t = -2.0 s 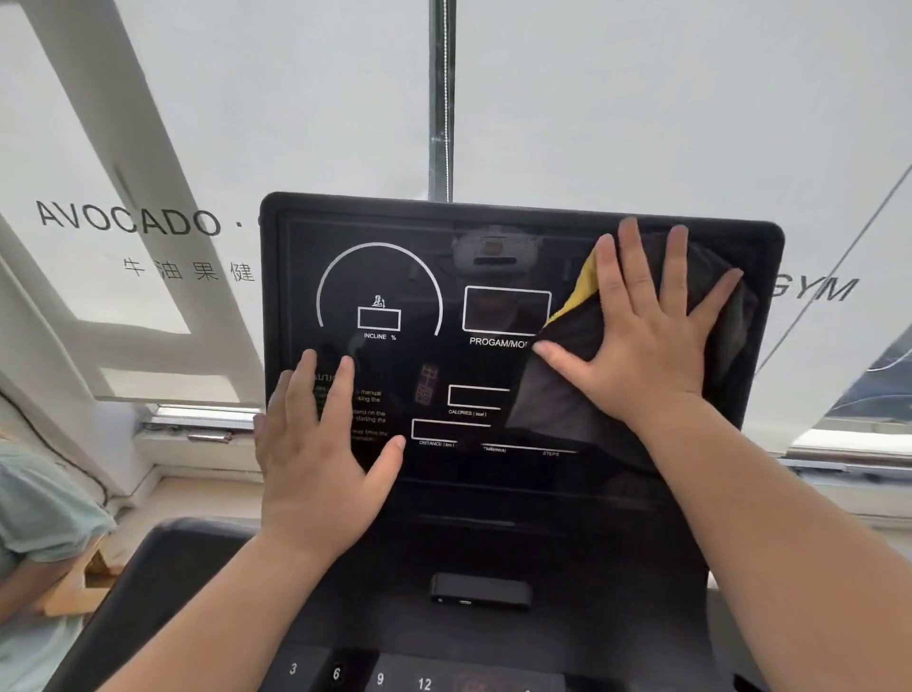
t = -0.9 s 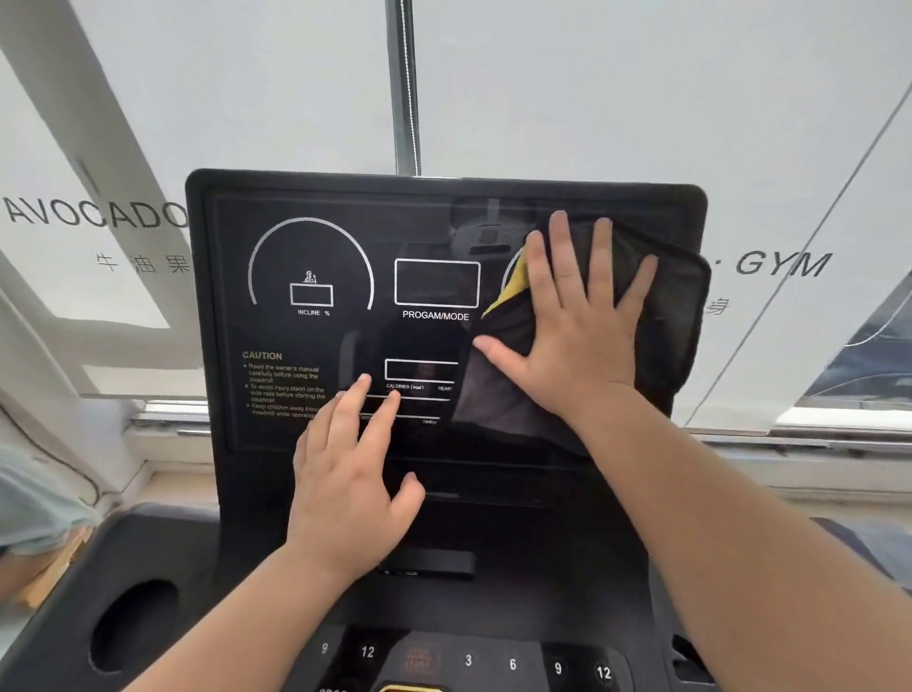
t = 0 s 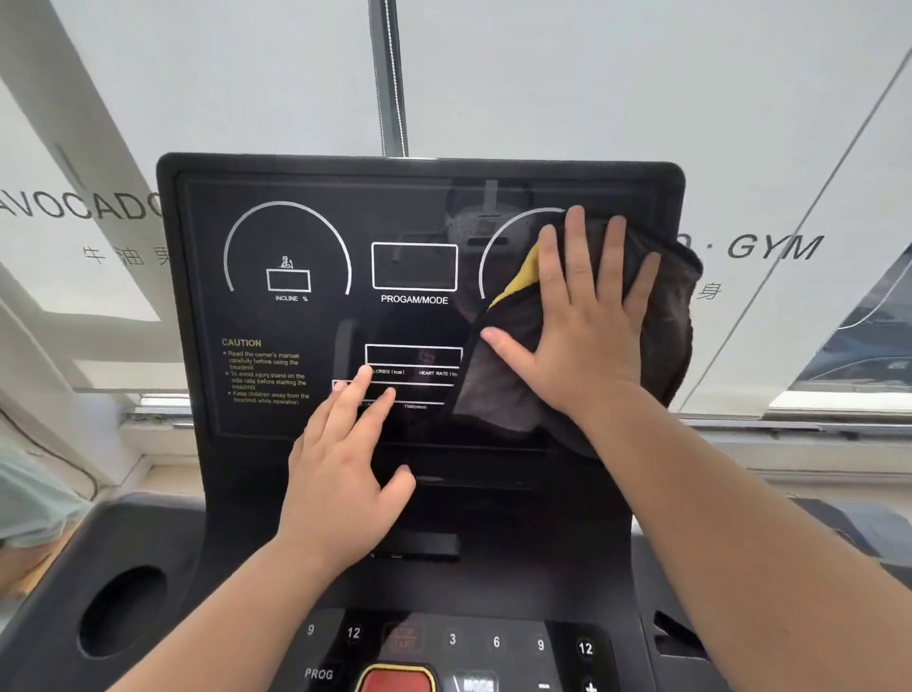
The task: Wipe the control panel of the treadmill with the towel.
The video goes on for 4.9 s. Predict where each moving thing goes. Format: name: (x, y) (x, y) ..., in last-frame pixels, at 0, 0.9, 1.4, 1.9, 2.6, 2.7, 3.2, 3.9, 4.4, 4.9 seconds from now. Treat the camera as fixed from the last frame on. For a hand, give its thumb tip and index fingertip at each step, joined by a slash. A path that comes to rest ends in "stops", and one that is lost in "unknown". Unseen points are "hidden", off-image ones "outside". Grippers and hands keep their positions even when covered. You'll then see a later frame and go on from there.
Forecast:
yellow and gray towel: (577, 335) (558, 439) (567, 472) (577, 597) (586, 675) (585, 675) (526, 684) (291, 652) (257, 653) (237, 680)
left hand: (404, 467)/(390, 395) (398, 464)/(389, 394) (395, 469)/(387, 394) (393, 491)/(380, 421) (335, 632)/(313, 581) (330, 648)/(306, 591) (283, 663)/(280, 598) (170, 644)/(201, 615) (121, 663)/(161, 627) outside/(179, 645)
right hand: (488, 327)/(555, 230) (470, 457)/(504, 359) (481, 496)/(546, 385) (498, 626)/(538, 514) outside/(534, 583) (501, 691)/(546, 583) outside/(470, 609) outside/(239, 581) (169, 673)/(237, 560) (214, 683)/(230, 613)

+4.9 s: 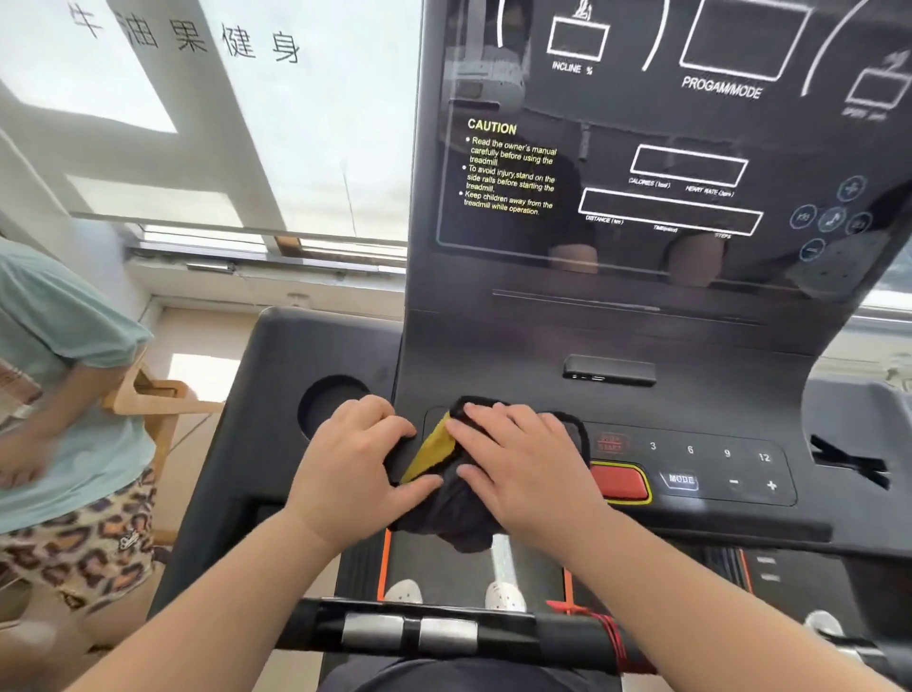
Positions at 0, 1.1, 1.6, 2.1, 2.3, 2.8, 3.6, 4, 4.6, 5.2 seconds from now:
yellow and gray towel: (477, 468) (487, 434) (455, 454) (457, 461) (462, 442) (467, 433) (509, 449) (656, 473) (743, 474) (740, 464)
left hand: (433, 478)/(406, 441) (416, 494)/(432, 488) (400, 396)/(383, 395) (407, 388)/(396, 388) (396, 379)/(402, 360) (393, 387)/(409, 366) (437, 410)/(426, 381) (475, 445)/(454, 414) (564, 444)/(536, 413) (605, 412)/(573, 372)
right hand: (459, 469)/(450, 418) (553, 500)/(566, 481) (468, 450)/(474, 408) (503, 397)/(546, 406) (534, 377)/(549, 375) (423, 458)/(425, 385) (458, 494)/(461, 412) (577, 479)/(603, 416) (684, 496)/(682, 417) (673, 483)/(677, 396)

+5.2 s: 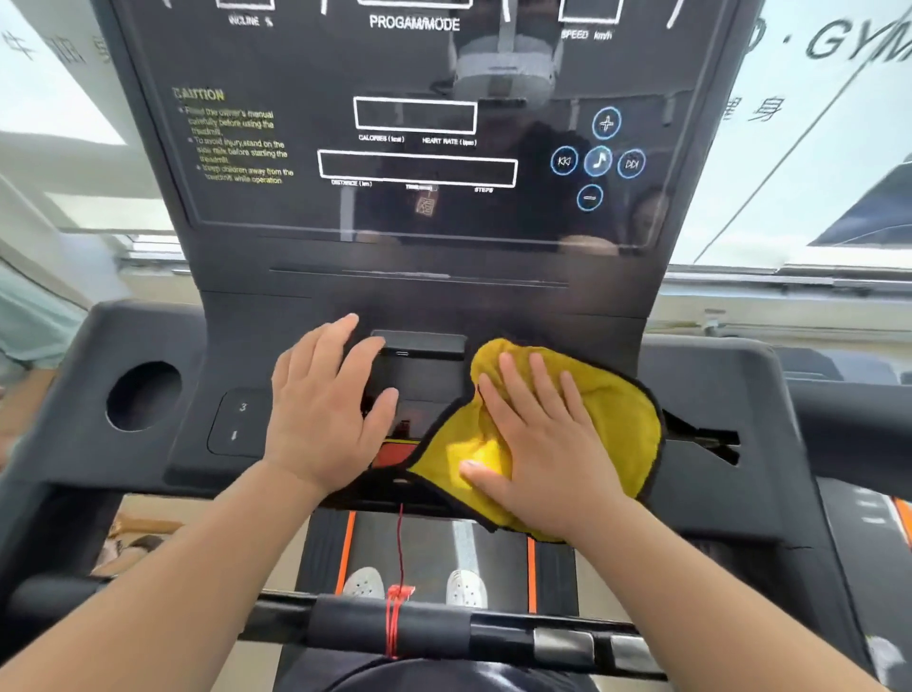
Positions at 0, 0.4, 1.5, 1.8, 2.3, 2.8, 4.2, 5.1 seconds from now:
yellow and gray towel: (542, 439) (610, 349) (479, 303) (530, 319) (370, 294) (470, 199) (317, 190) (349, 175)
left hand: (385, 388)/(369, 348) (399, 344)/(379, 286) (299, 332)/(267, 272) (288, 331)/(264, 271) (239, 323)/(228, 257) (215, 284)/(192, 211) (100, 202)/(101, 137) (183, 189)/(147, 125)
right hand: (463, 460)/(486, 369) (522, 347)/(608, 267) (392, 337)/(377, 259) (452, 334)/(453, 265) (291, 316)/(271, 249) (365, 231)/(401, 108) (262, 261)/(203, 163) (305, 240)/(239, 143)

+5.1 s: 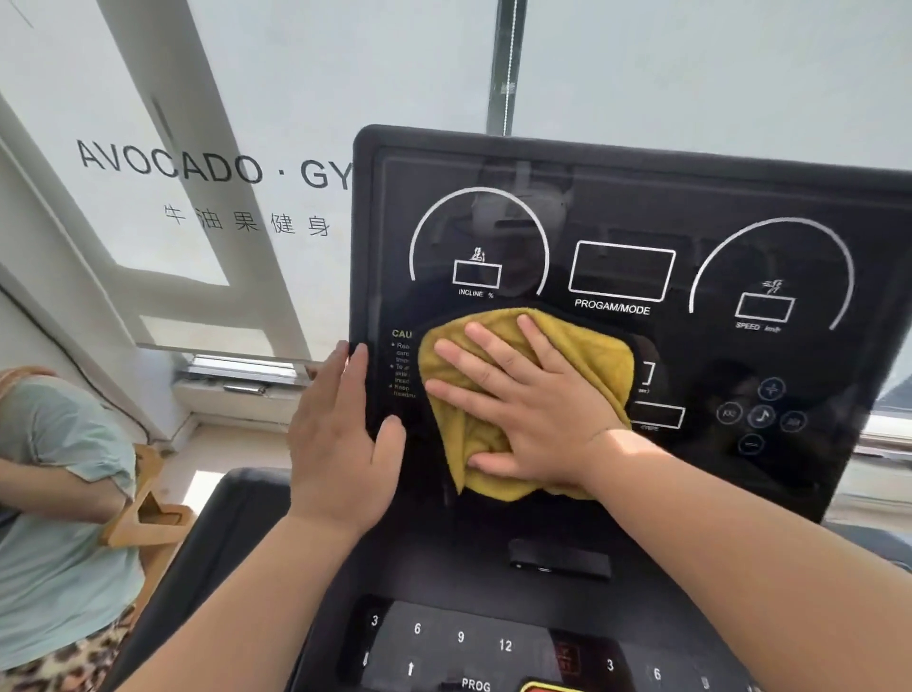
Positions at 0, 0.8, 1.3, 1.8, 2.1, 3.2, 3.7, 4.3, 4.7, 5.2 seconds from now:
yellow and gray towel: (524, 402) (582, 420) (687, 314) (775, 336) (795, 313) (775, 439) (804, 421) (747, 471) (738, 627) outside
left hand: (388, 414)/(358, 351) (456, 448)/(449, 371) (513, 515)/(498, 437) (555, 520)/(524, 436) (566, 523)/(533, 446) (607, 543)/(584, 452) (611, 560)/(585, 469) (590, 561)/(577, 477) (580, 582)/(558, 502) (528, 631)/(506, 557)
right hand: (470, 452)/(434, 371) (517, 469)/(491, 387) (573, 346)/(602, 237) (661, 382)/(655, 276) (663, 349)/(693, 234) (674, 485)/(711, 371) (708, 477)/(741, 345) (646, 513)/(650, 422) (641, 668)/(670, 543) outside/(676, 601)

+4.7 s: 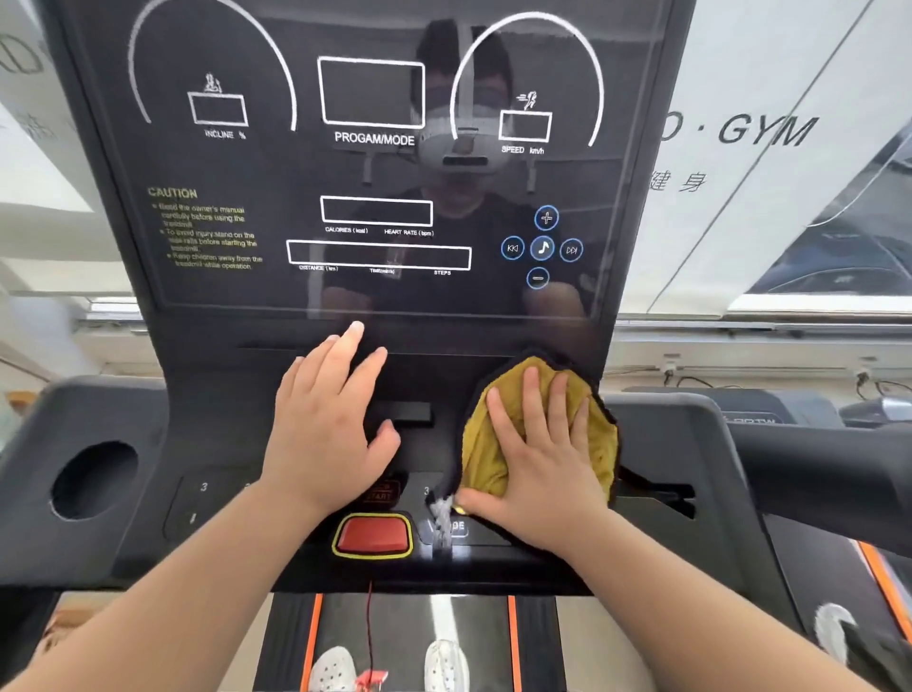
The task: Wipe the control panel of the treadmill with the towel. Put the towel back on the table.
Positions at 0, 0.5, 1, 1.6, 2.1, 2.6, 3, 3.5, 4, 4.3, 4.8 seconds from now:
yellow and gray towel: (539, 445) (557, 487) (493, 521) (454, 521) (286, 513) (260, 499) (221, 500) (224, 518) (166, 582) outside hidden
left hand: (385, 423)/(374, 359) (348, 474)/(338, 419) (333, 477)/(321, 424) (237, 503)/(234, 460) (141, 518)/(165, 477) (123, 531)/(124, 514) (107, 551)/(74, 579) (180, 563)/(128, 635) (85, 645)/(63, 650) outside unknown
right hand: (454, 489)/(491, 387) (471, 538)/(492, 434) (410, 594)/(415, 480) (342, 584)/(397, 465) (163, 568)/(253, 431) (181, 521)/(223, 424) (125, 536)/(185, 436) (293, 461)/(310, 441) (227, 503)/(219, 502) outside unknown

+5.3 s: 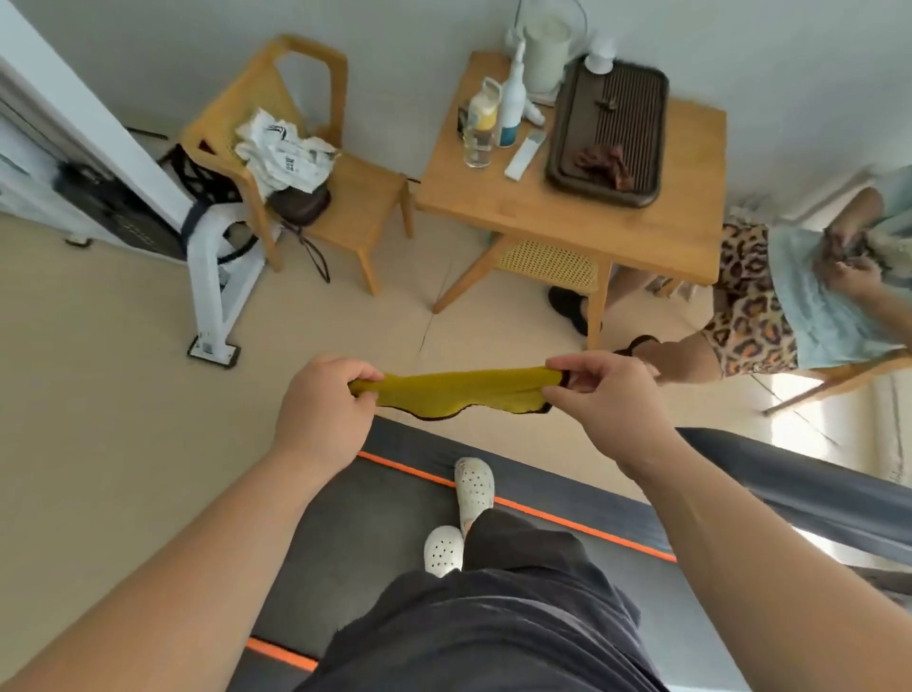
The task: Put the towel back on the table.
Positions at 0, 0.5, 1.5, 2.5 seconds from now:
yellow and gray towel: (459, 391) (330, 280) (327, 129) (425, 143)
left hand: (365, 392)/(380, 379) (245, 280)/(252, 271) (292, 104)/(307, 103) (413, 121)/(428, 116)
right hand: (544, 386)/(544, 363) (414, 265)/(412, 264) (363, 117)/(362, 113) (435, 139)/(436, 142)

